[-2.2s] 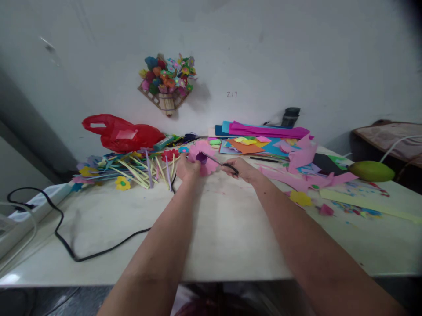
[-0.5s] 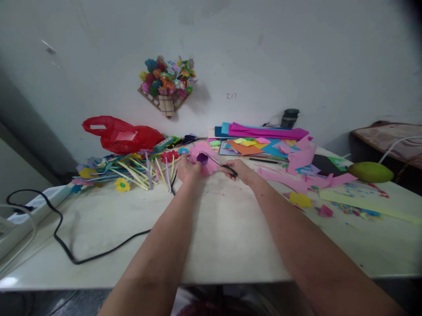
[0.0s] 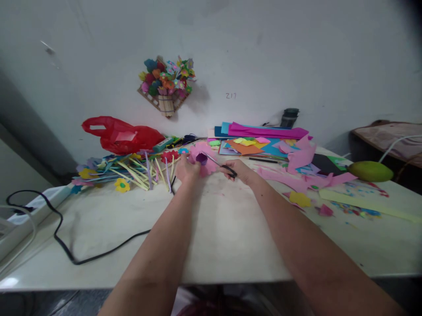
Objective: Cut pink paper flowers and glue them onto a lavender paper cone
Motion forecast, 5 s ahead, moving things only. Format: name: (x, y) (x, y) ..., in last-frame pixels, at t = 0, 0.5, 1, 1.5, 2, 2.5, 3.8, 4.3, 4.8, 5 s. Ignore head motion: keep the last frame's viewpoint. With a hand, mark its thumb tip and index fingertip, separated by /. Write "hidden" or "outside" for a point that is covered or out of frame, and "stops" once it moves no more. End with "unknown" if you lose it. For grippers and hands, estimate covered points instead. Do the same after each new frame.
left hand: (197, 161)/(189, 156) (196, 161)/(188, 156) (195, 161)/(188, 156) (197, 161)/(189, 157) (196, 162)/(189, 157) (197, 162)/(191, 157) (196, 163)/(191, 157) (197, 164)/(189, 158) (200, 160)/(201, 161) (202, 161)/(204, 163)

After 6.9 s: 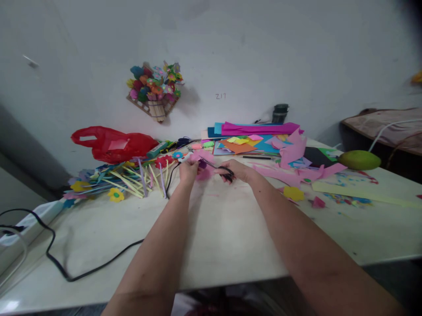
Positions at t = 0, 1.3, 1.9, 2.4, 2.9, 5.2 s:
black-handled scissors: (221, 170) (223, 168) (223, 165) (227, 162) (233, 165) hidden
left hand: (198, 162)/(200, 166) (207, 162)/(210, 165) (203, 166)/(206, 167) (199, 165)/(201, 167) unknown
right hand: (213, 172)/(220, 176) (211, 165)/(218, 169) (212, 163)/(219, 166) (223, 164)/(228, 163) (233, 166)/(232, 161) unknown

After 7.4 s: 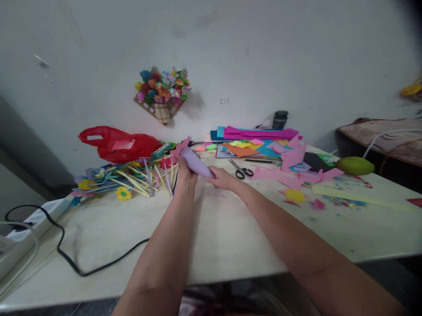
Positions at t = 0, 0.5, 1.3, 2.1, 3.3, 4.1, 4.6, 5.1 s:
lavender paper cone with pink flower: (194, 161) (200, 159) (199, 156) (197, 166) (199, 170) (175, 163) (175, 165) (175, 167)
left hand: (177, 153)/(187, 151) (192, 151)/(198, 153) (204, 153)/(195, 151) (208, 162)/(200, 156) (208, 166)/(204, 160) (177, 142)/(179, 150) unknown
right hand: (205, 179)/(204, 174) (200, 171)/(204, 159) (203, 172)/(206, 160) (214, 158)/(217, 147) (213, 159)/(211, 161) (209, 175)/(206, 172) (188, 165)/(190, 163) (185, 159)/(187, 160)

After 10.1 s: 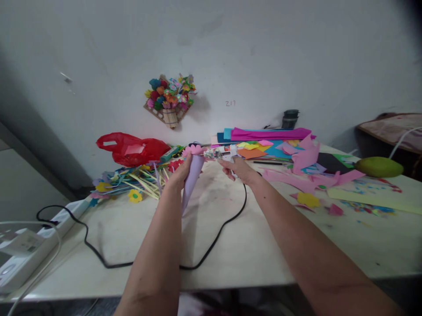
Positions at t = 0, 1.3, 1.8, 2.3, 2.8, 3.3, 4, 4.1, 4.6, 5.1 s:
white hot glue gun: (229, 155) (230, 156) (229, 156) (229, 156) (228, 157) (229, 158) (207, 171) (206, 170) (211, 173) (211, 173)
left hand: (191, 153)/(200, 165) (188, 151)/(198, 162) (188, 151)/(198, 163) (188, 150)/(197, 161) (184, 151)/(196, 161) (191, 157)/(196, 163) (202, 161)/(199, 159) (203, 160)/(199, 157) (212, 163)/(204, 156) (211, 164)/(204, 160)
right hand: (217, 161)/(225, 168) (218, 161)/(226, 168) (217, 161)/(226, 168) (217, 162)/(226, 168) (217, 163)/(225, 169) (227, 166)/(228, 165) (209, 174)/(207, 169) (212, 171)/(208, 167) (222, 147)/(209, 154) (221, 148)/(210, 148)

